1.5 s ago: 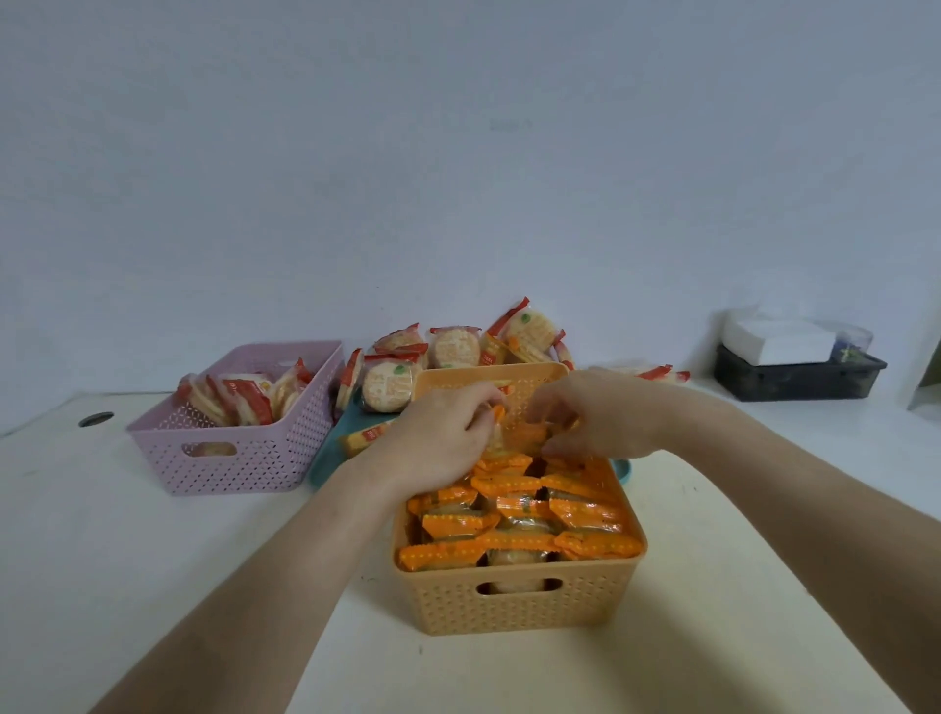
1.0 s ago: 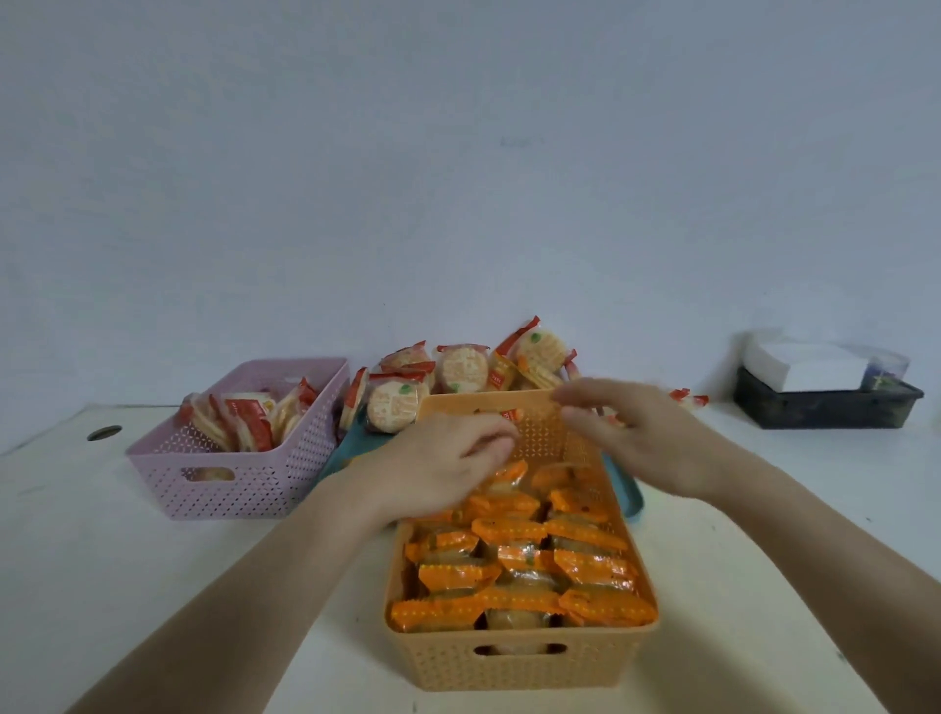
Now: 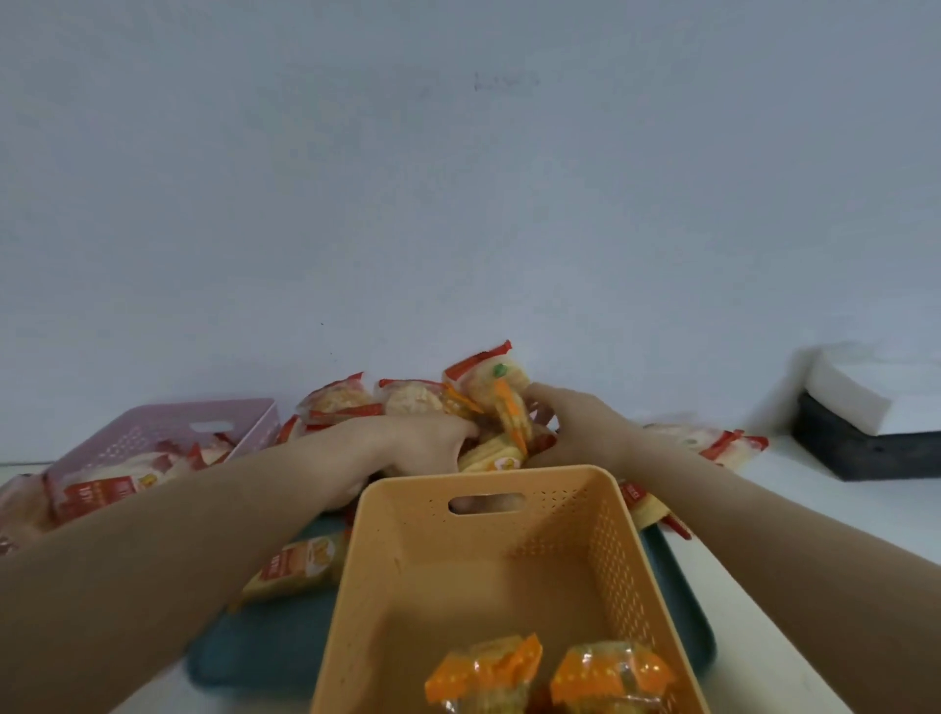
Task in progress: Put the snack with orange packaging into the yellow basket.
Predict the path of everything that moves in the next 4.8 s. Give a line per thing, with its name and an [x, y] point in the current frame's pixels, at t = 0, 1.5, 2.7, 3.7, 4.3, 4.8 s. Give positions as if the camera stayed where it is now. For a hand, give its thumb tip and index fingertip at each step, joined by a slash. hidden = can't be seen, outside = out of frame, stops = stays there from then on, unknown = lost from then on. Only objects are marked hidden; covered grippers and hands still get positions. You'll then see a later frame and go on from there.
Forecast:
orange snack packet: [490, 456] [481, 576] [399, 614] [402, 666] outside [378, 687]
orange snack packet: [510, 412] [532, 490] [450, 464] [478, 566] outside [500, 664]
left hand: [483, 505]/[488, 443] [506, 631]/[497, 559] [457, 629]/[400, 562] [454, 619]/[412, 630] [461, 640]/outside [314, 580]/[352, 508]
right hand: [515, 463]/[502, 401] [490, 574]/[458, 538] [399, 569]/[402, 535] [441, 613]/[447, 556] outside/[464, 655] [632, 562]/[595, 474]

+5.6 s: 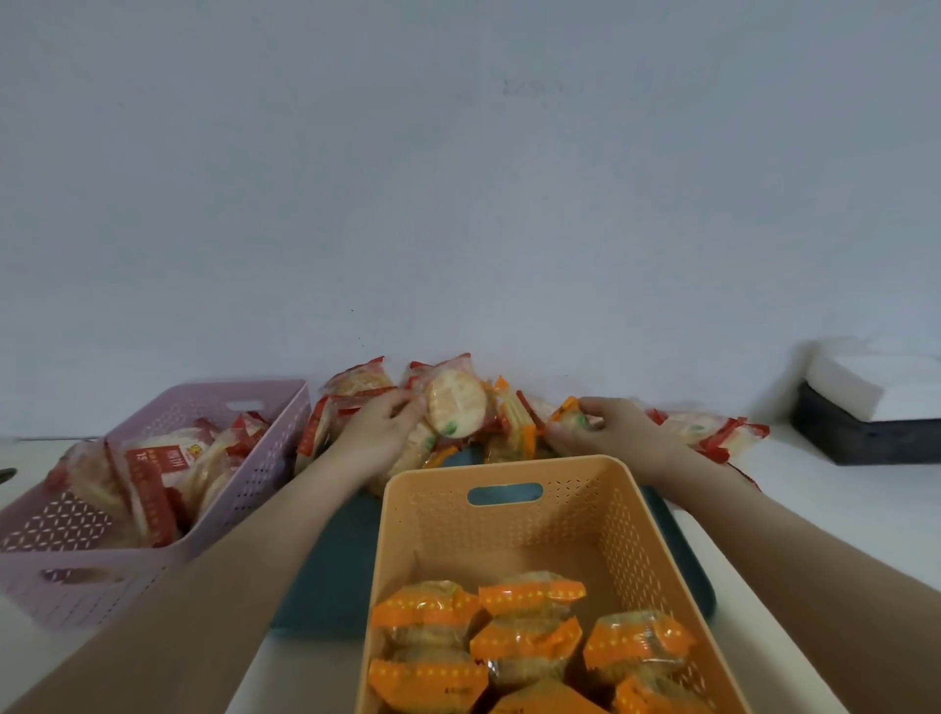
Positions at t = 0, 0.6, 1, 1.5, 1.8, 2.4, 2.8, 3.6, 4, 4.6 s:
orange snack packet: hidden [477, 424] [494, 434] [424, 396] [412, 479] [430, 464] [449, 528] [445, 588] hidden hidden
bunch of orange snack packets: [518, 423] [524, 421] [529, 421] [544, 337] [542, 396] [580, 474] [550, 502] [575, 536] [598, 529] [584, 526]
left hand: [424, 394]/[427, 394] [502, 433]/[502, 386] [515, 461]/[513, 400] [515, 361]/[512, 303] [518, 425]/[532, 352] [486, 351]/[480, 378] [448, 523]/[479, 459] [570, 551]/[554, 511] [590, 563]/[575, 554] [580, 568]/[568, 513]
right hand: [545, 424]/[556, 428] [520, 441]/[524, 426] [514, 431]/[516, 428] [545, 293]/[512, 320] [525, 342]/[535, 341] [550, 463]/[569, 354] [522, 535]/[506, 413] [543, 568]/[512, 499] [620, 541]/[547, 497] [603, 494]/[567, 496]

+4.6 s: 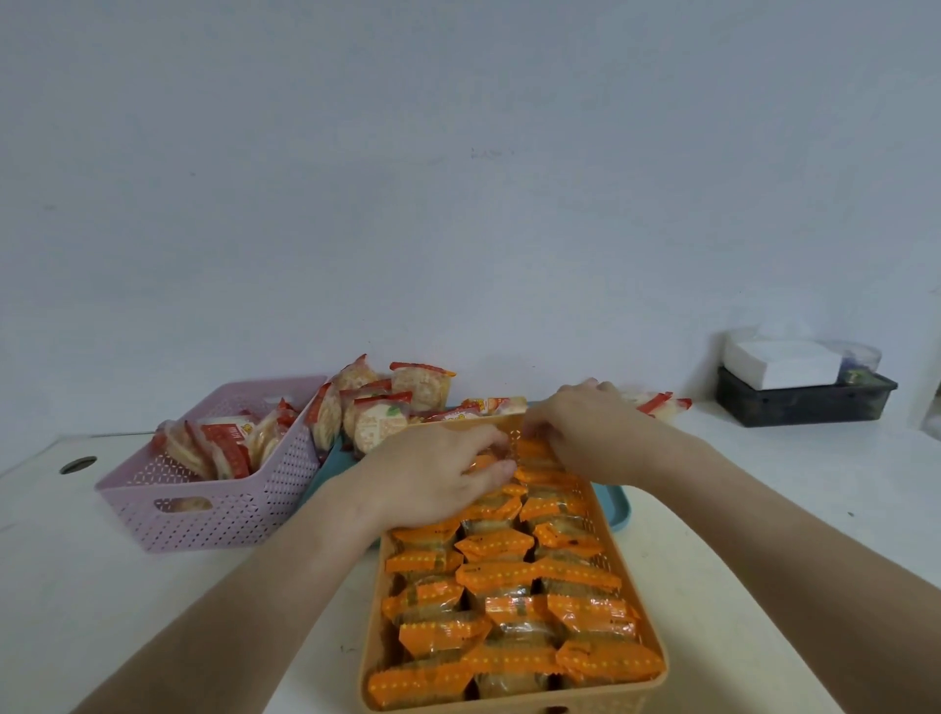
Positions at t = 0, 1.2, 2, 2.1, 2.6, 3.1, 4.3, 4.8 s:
bunch of orange snack packets: [529, 453] [505, 472] stops
orange snack packet: hidden [438, 385] [391, 355] [413, 371] [428, 425] [432, 445] [433, 461] [429, 462]
orange snack packet: hidden hidden [504, 418] [503, 416] [517, 345] [485, 420] [470, 454] [481, 454]
left hand: [515, 463]/[515, 441] [427, 435]/[428, 415] [356, 364]/[391, 338] [378, 372]/[409, 366] [423, 437]/[455, 413] [442, 447]/[455, 417] [440, 411]/[454, 410] [453, 451]/[451, 404]
right hand: [536, 425]/[516, 433] [491, 408]/[503, 396] [499, 425]/[486, 397] [506, 428]/[484, 406] [510, 350]/[525, 322] [470, 417]/[470, 402] [449, 419]/[464, 410] [484, 414]/[474, 389]

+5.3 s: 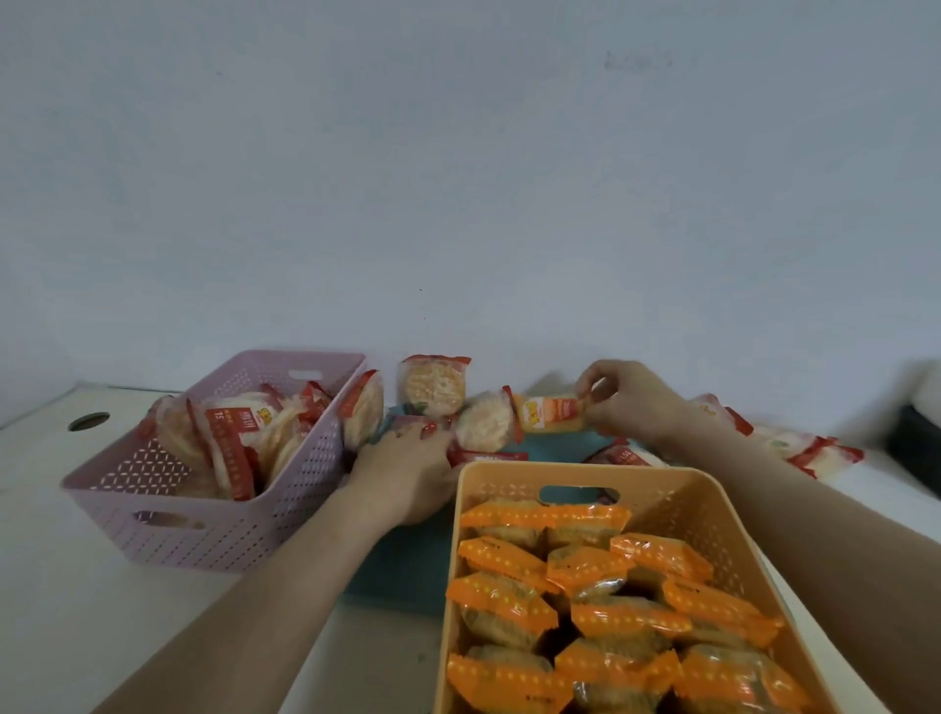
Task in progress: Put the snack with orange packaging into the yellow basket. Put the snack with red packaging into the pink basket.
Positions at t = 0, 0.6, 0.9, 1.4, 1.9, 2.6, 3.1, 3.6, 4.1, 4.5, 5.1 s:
yellow plastic basket: [617, 618] [617, 618] [617, 618] [617, 618] outside outside outside outside stops
pink plastic basket: [221, 461] [221, 461] [221, 461] [221, 461] [221, 461] [221, 461] [221, 461] [221, 461] [221, 461] [230, 459] [269, 357]
orange snack packet: [551, 412] [681, 471] [657, 531] [681, 538] [708, 546] hidden hidden hidden hidden hidden hidden
left hand: [473, 468]/[459, 441] [430, 398]/[463, 395] [627, 556]/[633, 514] [656, 565]/[645, 501] [545, 549]/[516, 442] [757, 659]/[804, 616] outside outside [611, 528]/[587, 468] [401, 488]/[401, 440] [305, 522]/[325, 466]
right hand: [584, 414]/[578, 400] [662, 472]/[635, 435] [646, 497]/[611, 425] [653, 556]/[616, 497] [733, 577]/[715, 470] outside outside outside [653, 531]/[692, 467] [490, 537]/[513, 475] [482, 443]/[501, 421]

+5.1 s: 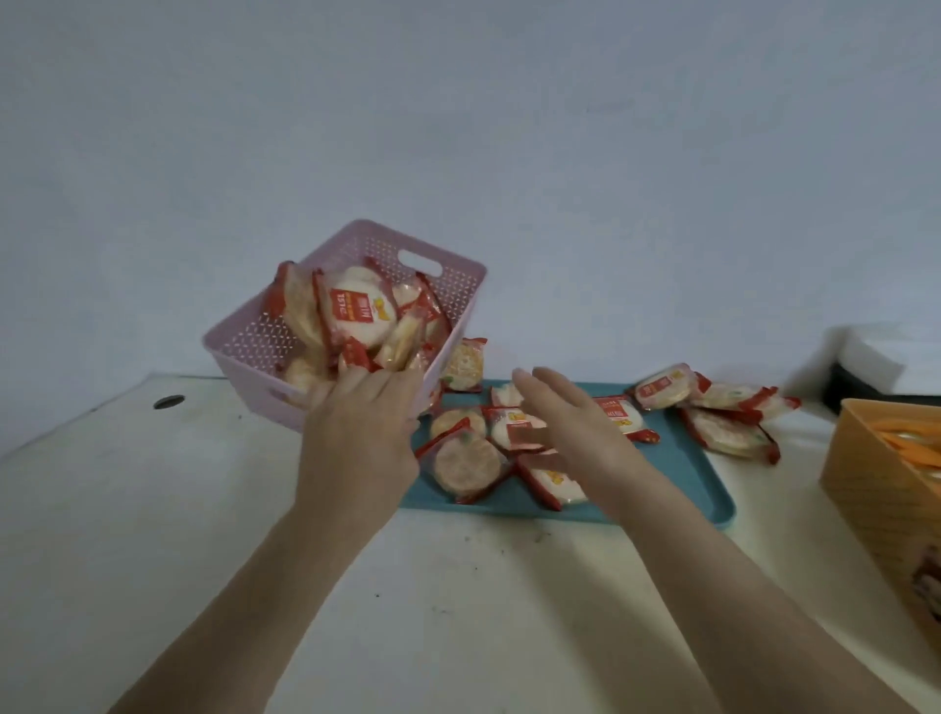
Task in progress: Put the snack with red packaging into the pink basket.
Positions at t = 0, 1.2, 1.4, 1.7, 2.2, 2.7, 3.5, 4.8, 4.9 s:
pink plastic basket: [350, 327] [651, 521] [649, 533] [703, 568] stops
red rice cracker packet: hidden [681, 569] [681, 569] [681, 569] [684, 577] [681, 588] [711, 597] [756, 601] [756, 601]
red rice cracker packet: hidden [592, 567] [592, 567] [592, 567] [596, 551] [601, 532] [615, 574] [625, 604] [625, 604]
left hand: [392, 429]/[406, 389] [534, 460]/[527, 423] [479, 460]/[499, 436] [601, 473]/[626, 478] [579, 509]/[626, 436] [587, 546]/[591, 539] [618, 542]/[654, 519] [632, 523]/[635, 491] [627, 509]/[632, 482]
right hand: [512, 369]/[520, 366] [703, 384]/[693, 383] [707, 405]/[700, 360] [683, 497]/[704, 498] [698, 586]/[644, 548] [661, 520]/[629, 485] [723, 556]/[637, 514] [678, 476]/[649, 432] [675, 472]/[655, 420]

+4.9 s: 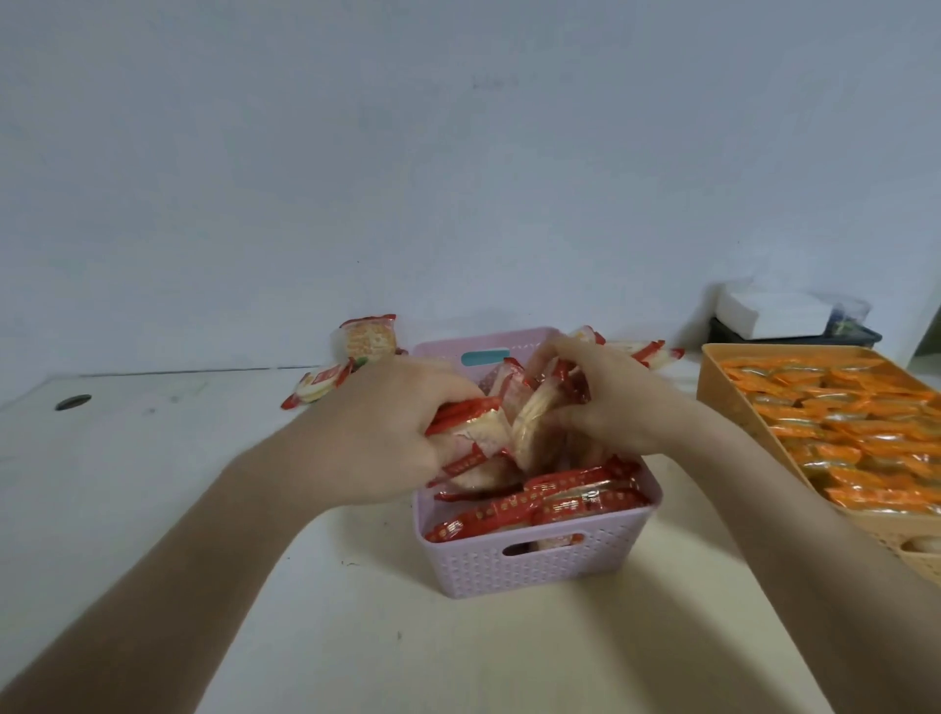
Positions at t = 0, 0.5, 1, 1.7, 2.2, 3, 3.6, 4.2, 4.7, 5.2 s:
red rice cracker packet: [470, 433] [498, 498] [515, 510] [492, 507] [497, 507] [507, 507] [489, 478] [474, 491] [459, 504] [459, 504]
red rice cracker packet: [540, 420] [516, 381] [549, 491] [572, 495] [583, 502] stops
left hand: [478, 442]/[495, 422] [532, 502]/[512, 513] [541, 495]/[513, 516] [532, 470]/[505, 489] [603, 533]/[545, 540] [554, 558]/[556, 492] [527, 504]/[538, 431] [545, 499]/[516, 515] [475, 461]/[462, 454] [470, 434]/[477, 439]
right hand: [547, 415]/[528, 371] [534, 364]/[545, 332] [489, 457]/[474, 450] [560, 464]/[575, 478] [562, 437]/[575, 415] [577, 444]/[550, 436] [528, 493]/[524, 410] [517, 534]/[502, 458] [523, 438]/[522, 424] [519, 429]/[526, 404]

